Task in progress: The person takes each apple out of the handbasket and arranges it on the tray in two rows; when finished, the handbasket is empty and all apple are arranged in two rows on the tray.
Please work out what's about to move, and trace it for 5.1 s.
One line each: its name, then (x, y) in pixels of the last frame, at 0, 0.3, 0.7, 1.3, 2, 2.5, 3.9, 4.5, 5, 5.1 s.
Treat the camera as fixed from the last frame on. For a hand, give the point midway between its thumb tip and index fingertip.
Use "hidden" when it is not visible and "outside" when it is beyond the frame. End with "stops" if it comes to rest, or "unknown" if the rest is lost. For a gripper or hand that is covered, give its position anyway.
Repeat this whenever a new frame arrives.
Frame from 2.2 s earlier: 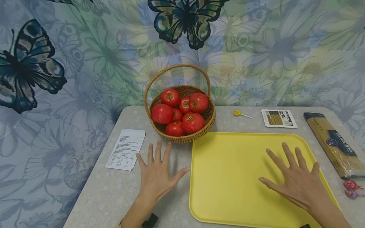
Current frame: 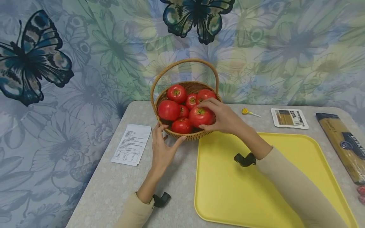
red apple: (201, 117) (219, 116) (231, 142) (225, 147) stops
red apple: (206, 96) (206, 96) (206, 96) (206, 96) (206, 96) (205, 101) (241, 111) (254, 148) stops
right hand: (195, 118) (213, 120) (225, 143) (220, 149) (212, 114) (197, 103) (237, 113) (251, 147) stops

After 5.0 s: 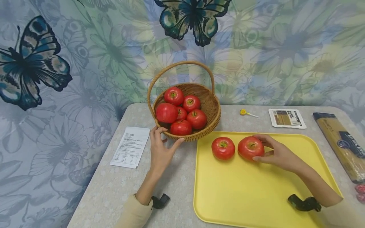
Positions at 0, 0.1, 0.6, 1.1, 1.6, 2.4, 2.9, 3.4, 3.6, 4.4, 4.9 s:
red apple: (167, 113) (167, 113) (167, 113) (167, 113) (165, 113) (187, 108) (262, 131) (281, 148) (278, 149) (275, 153) (275, 153)
right hand: (248, 147) (248, 145) (216, 123) (171, 111) (159, 110) (183, 109) (258, 135) (276, 154) (272, 156) (270, 147) (217, 123)

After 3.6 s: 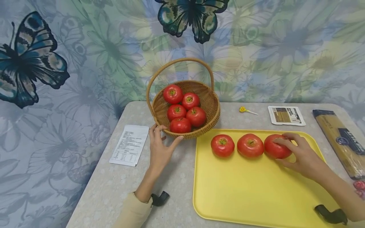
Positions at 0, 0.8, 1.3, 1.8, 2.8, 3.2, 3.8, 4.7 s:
red apple: (173, 94) (173, 94) (173, 94) (173, 94) (173, 94) (170, 95) (169, 92) (209, 101)
right hand: (272, 153) (269, 144) (217, 121) (180, 102) (167, 88) (164, 97) (164, 95) (210, 104)

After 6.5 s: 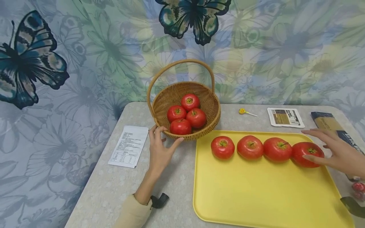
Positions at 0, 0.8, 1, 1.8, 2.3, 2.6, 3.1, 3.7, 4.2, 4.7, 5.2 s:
red apple: (181, 127) (181, 127) (181, 127) (180, 126) (180, 127) (182, 123) (214, 124) (227, 173) (226, 177) stops
right hand: (297, 145) (236, 129) (214, 123) (175, 127) (173, 129) (174, 123) (209, 128) (220, 178) (219, 185) (218, 186) (215, 168)

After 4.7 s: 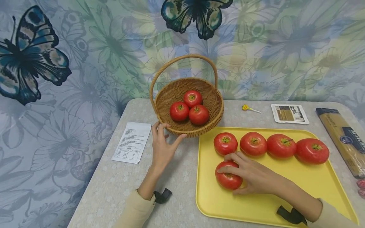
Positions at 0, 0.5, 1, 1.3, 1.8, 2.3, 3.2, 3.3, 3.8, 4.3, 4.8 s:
red apple: (199, 115) (199, 115) (199, 115) (196, 114) (196, 115) (196, 115) (241, 129) (250, 139) (264, 170) (263, 171) (261, 172)
right hand: (221, 183) (218, 166) (195, 116) (185, 116) (189, 116) (190, 116) (234, 132) (242, 142) (256, 174) (253, 173) (237, 144)

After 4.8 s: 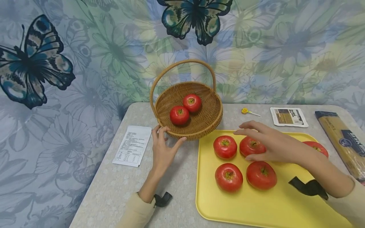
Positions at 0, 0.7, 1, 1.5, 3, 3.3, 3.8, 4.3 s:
red apple: (180, 116) (180, 116) (180, 116) (179, 116) (184, 112) (208, 107) (278, 151) (295, 175)
right hand: (236, 147) (190, 113) (179, 111) (171, 116) (179, 114) (204, 110) (273, 152) (286, 175)

